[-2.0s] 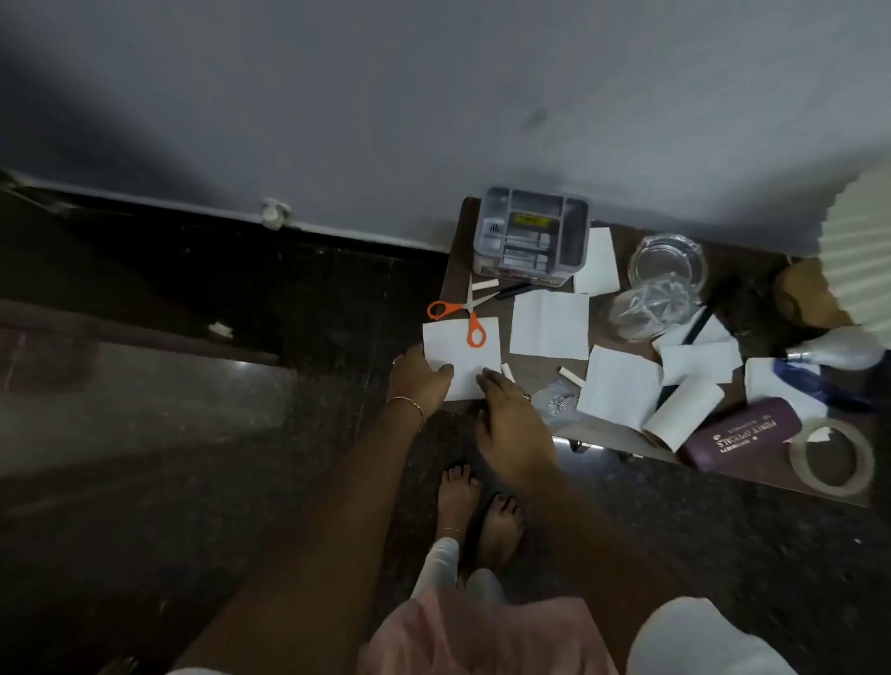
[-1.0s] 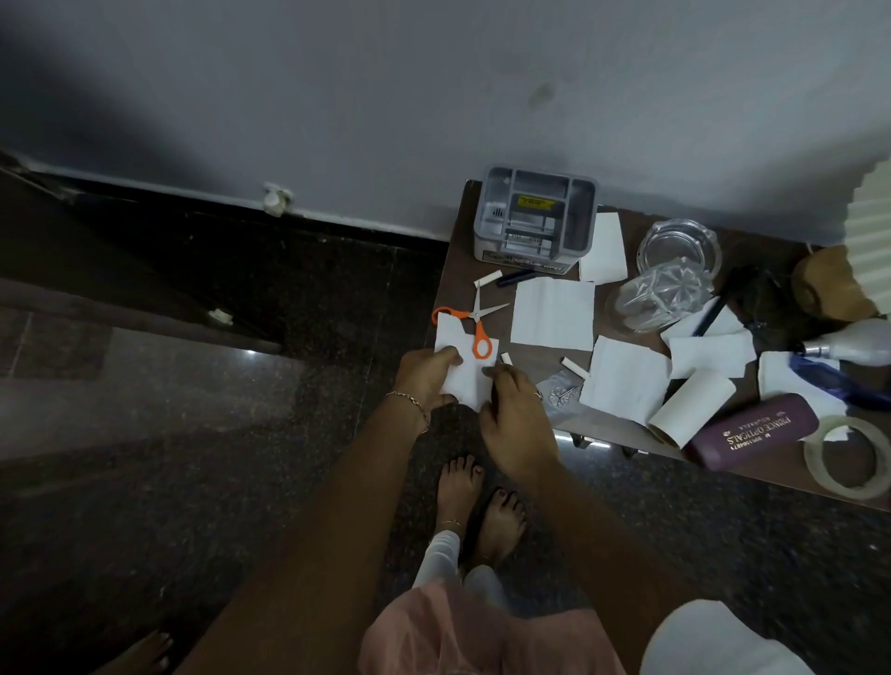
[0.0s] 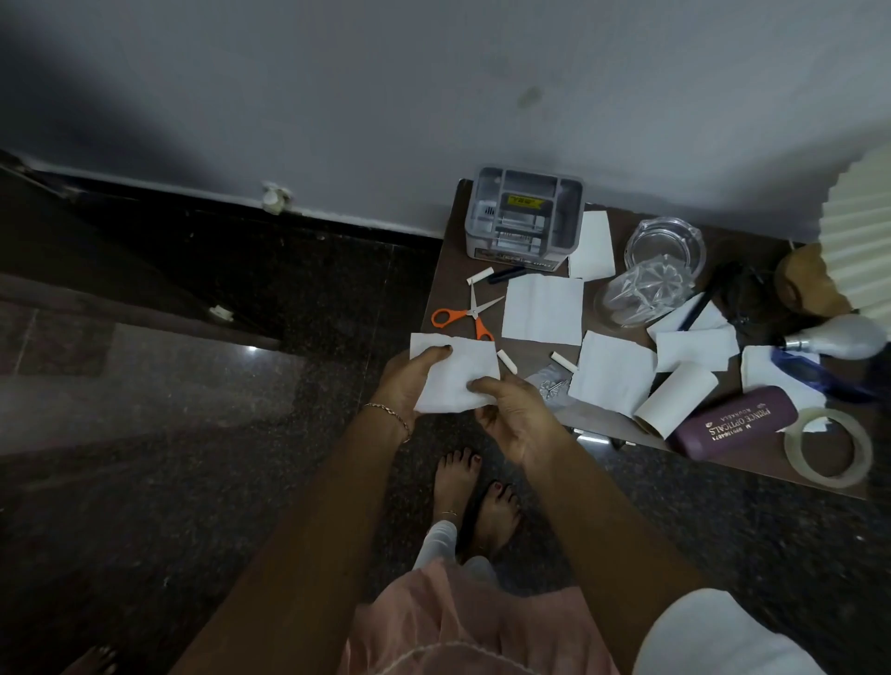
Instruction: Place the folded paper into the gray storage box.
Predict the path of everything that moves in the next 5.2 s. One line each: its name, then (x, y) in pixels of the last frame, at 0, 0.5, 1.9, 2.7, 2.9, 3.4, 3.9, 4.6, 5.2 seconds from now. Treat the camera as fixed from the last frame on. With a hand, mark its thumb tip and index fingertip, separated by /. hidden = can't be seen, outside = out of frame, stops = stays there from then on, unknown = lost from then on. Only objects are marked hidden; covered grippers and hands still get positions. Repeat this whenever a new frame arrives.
white paper napkin: (454, 372) (483, 345) (537, 155) (528, 168) stops
white paper napkin: (543, 309) (543, 309) (543, 309) (543, 309) (543, 309) (552, 302) (550, 295) (556, 309) (558, 268)
left hand: (450, 351)/(446, 349) (476, 329)/(482, 331) (515, 162)/(510, 151) (508, 188)/(504, 195) (505, 284)/(511, 304) (531, 320)/(533, 335) (549, 316)/(550, 321) (554, 316)/(562, 313) (544, 276)/(543, 269)
right hand: (463, 383)/(471, 367) (502, 341)/(508, 322) (569, 157)/(563, 149) (574, 234)/(570, 220) (569, 322)/(569, 302) (548, 372)/(557, 327) (568, 341)/(568, 321) (560, 306)/(553, 310) (559, 279)/(561, 265)

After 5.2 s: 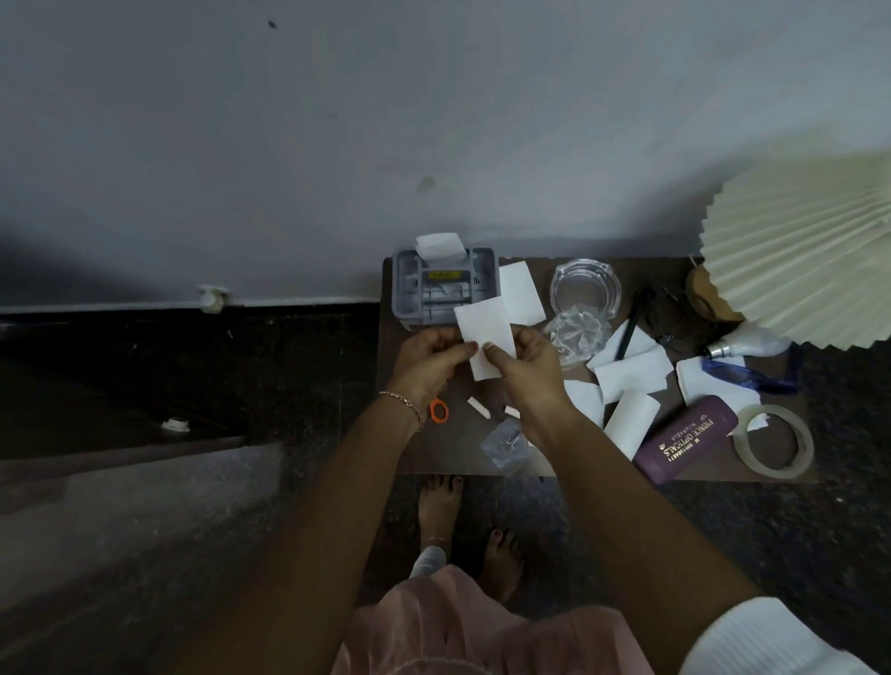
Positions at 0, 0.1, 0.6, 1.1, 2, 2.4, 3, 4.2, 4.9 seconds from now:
white paper napkin: (486, 335) (473, 310) (452, 247) (441, 244) (442, 252) stops
white paper napkin: (585, 401) (585, 401) (585, 401) (585, 401) (585, 401) (585, 401) (571, 416) (549, 409) (522, 399)
left hand: (474, 347)/(472, 339) (459, 325)/(457, 318) (431, 244)/(428, 236) (425, 251)/(419, 245) (459, 294)/(454, 298) (532, 411)/(537, 412) (541, 390)/(537, 378) (527, 398)/(544, 395) (515, 398)/(504, 379)
right hand: (488, 347)/(488, 333) (480, 327)/(479, 311) (475, 258)/(469, 253) (473, 256)/(462, 252) (491, 335)/(491, 313) (566, 453)/(563, 428) (565, 487)/(548, 446) (573, 463)/(567, 448) (541, 410)/(541, 392)

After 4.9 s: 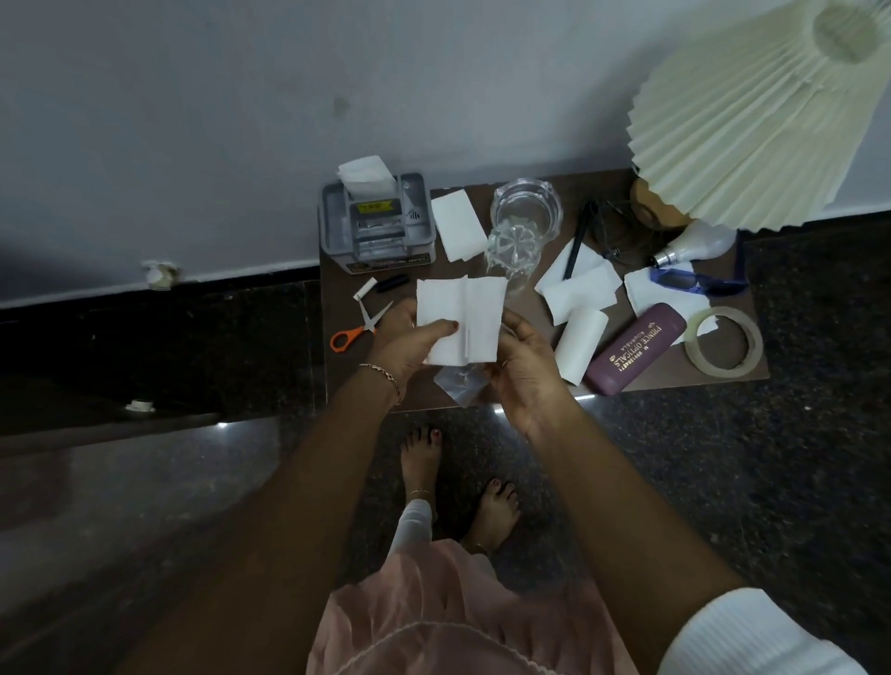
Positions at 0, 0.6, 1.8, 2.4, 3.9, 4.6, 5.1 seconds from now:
white paper napkin: (461, 320) (421, 300) (404, 301) (402, 284) (379, 202) (377, 207) (375, 210)
left hand: (457, 322)/(446, 307) (406, 297)/(399, 287) (393, 285)/(399, 267) (394, 266)/(382, 254) (358, 207)/(355, 196) (355, 203)/(350, 197) (429, 196)/(432, 191)
right hand: (480, 329)/(480, 311) (447, 294)/(458, 283) (426, 285)/(419, 277) (409, 271)/(435, 232) (395, 199)/(386, 190) (405, 205)/(394, 185) (501, 170)/(483, 156)

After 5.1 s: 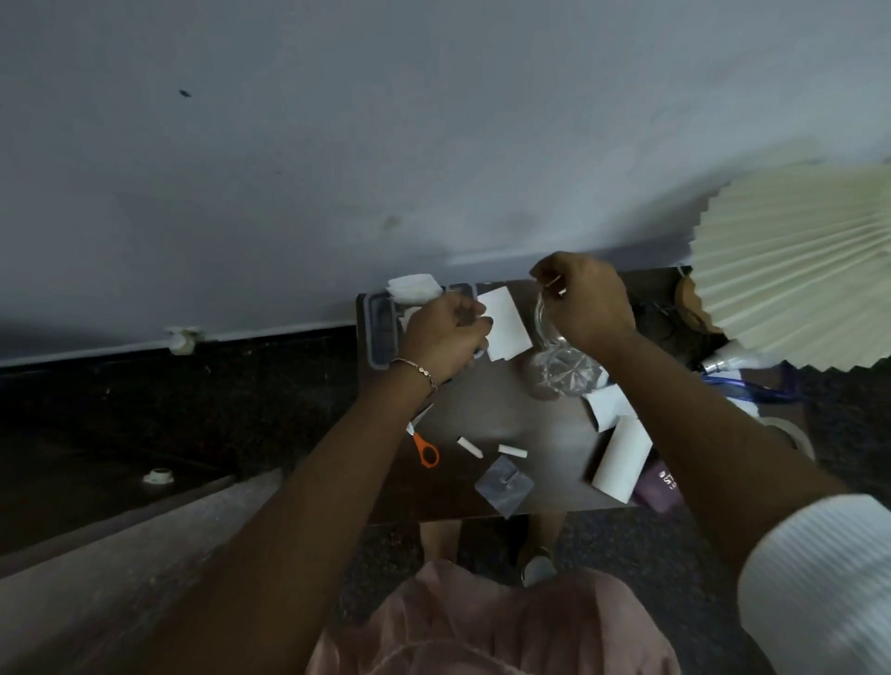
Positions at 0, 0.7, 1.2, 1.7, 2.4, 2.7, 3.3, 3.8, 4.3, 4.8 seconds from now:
folded white paper napkin: (504, 323) (500, 317) (509, 322) (516, 269) (425, 281) (434, 291) (429, 311) (429, 313) (426, 325) (434, 332)
left hand: (483, 320)/(485, 311) (533, 299)/(509, 314) (519, 321)/(516, 317) (533, 307)/(506, 289) (419, 302)/(414, 298) (411, 310)/(409, 301) (410, 315)/(397, 321) (408, 320)/(402, 316) (404, 325)/(405, 322) (419, 319)/(429, 311)
right hand: (554, 289)/(535, 272) (509, 312)/(498, 278) (517, 304)/(503, 289) (533, 260)/(525, 249) (452, 307)/(450, 276) (446, 325)/(439, 301) (453, 325)/(445, 306) (463, 325)/(452, 313) (444, 326)/(444, 313) (470, 331)/(467, 310)

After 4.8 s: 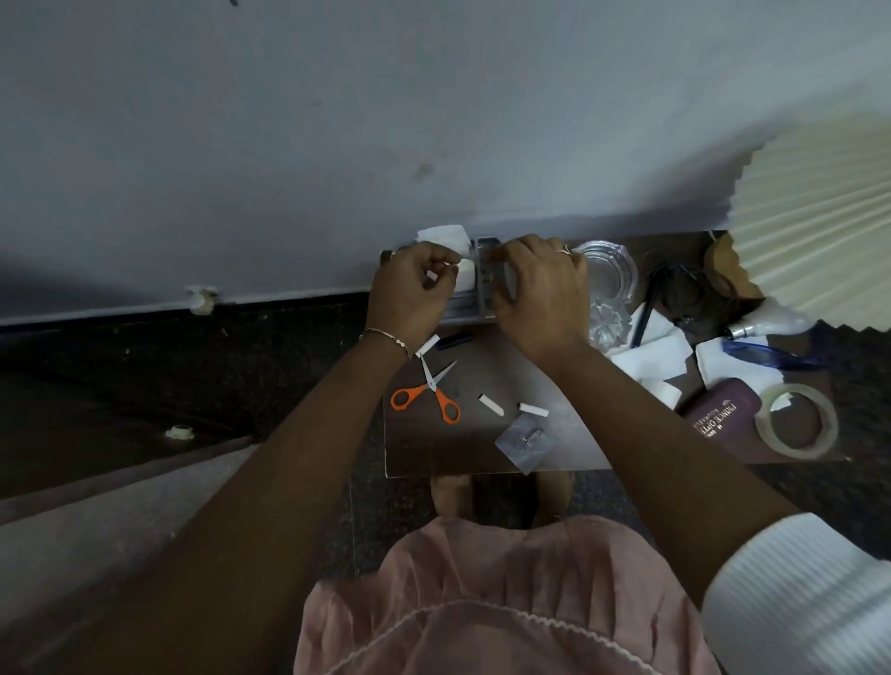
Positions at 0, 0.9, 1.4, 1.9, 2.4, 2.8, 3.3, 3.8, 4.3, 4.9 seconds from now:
creased white paper napkin: (653, 358) (653, 358) (653, 358) (661, 360) (658, 360) (666, 364) (663, 361) (679, 339) (711, 363) (715, 386)
folded white paper napkin: (649, 327) (649, 327) (649, 327) (649, 327) (651, 327) (663, 338) (662, 336) (694, 312) (756, 360) (738, 348)
left hand: (448, 267)/(459, 260) (656, 416)/(659, 410) (646, 345)/(654, 321) (630, 356)/(622, 336) (637, 362)/(626, 342) (638, 376)/(618, 355) (699, 405)/(653, 381) (666, 411)/(620, 401) (676, 392)/(671, 369) (706, 369)/(703, 356)
right hand: (500, 281)/(497, 260) (734, 457)/(733, 430) (705, 373)/(690, 346) (676, 352)/(677, 325) (681, 351)/(674, 337) (694, 361)/(692, 352) (697, 355)/(691, 344) (719, 344)/(717, 333) (735, 387)/(752, 383) (732, 409)/(763, 399)

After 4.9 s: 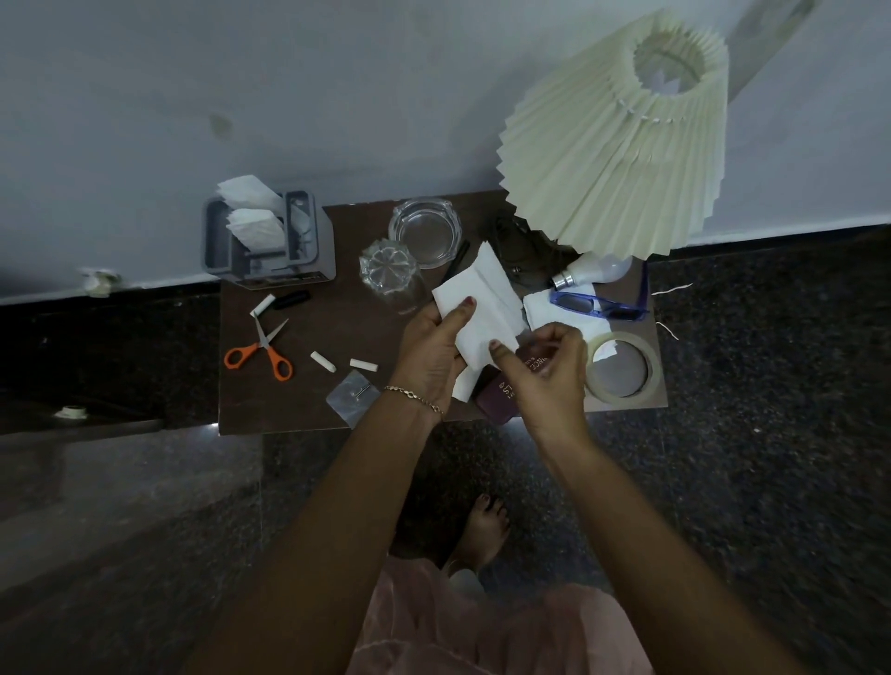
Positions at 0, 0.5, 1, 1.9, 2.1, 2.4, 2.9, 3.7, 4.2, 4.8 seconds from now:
creased white paper napkin: (476, 317) (442, 302) (329, 295) (246, 280) (238, 283) (236, 271) (248, 270) (231, 268) (236, 269) (236, 280)
folded white paper napkin: (494, 278) (461, 273) (336, 247) (255, 312) (239, 310) (235, 301) (256, 278) (290, 242) (287, 260) (303, 253)
left hand: (473, 302)/(480, 293) (424, 283)/(434, 272) (284, 275)/(287, 267) (214, 267)/(241, 285) (194, 261)/(221, 264) (195, 261)/(206, 256) (220, 262)/(231, 257) (200, 266)/(212, 259) (218, 265)/(215, 249) (202, 269)/(213, 256)
right hand: (492, 340)/(530, 331) (443, 309)/(458, 284) (326, 303)/(328, 273) (239, 287)/(267, 256) (247, 278)/(256, 271) (234, 284)/(246, 259) (215, 290)/(252, 249) (247, 281)/(244, 264) (269, 279)/(262, 261) (276, 259)/(282, 266)

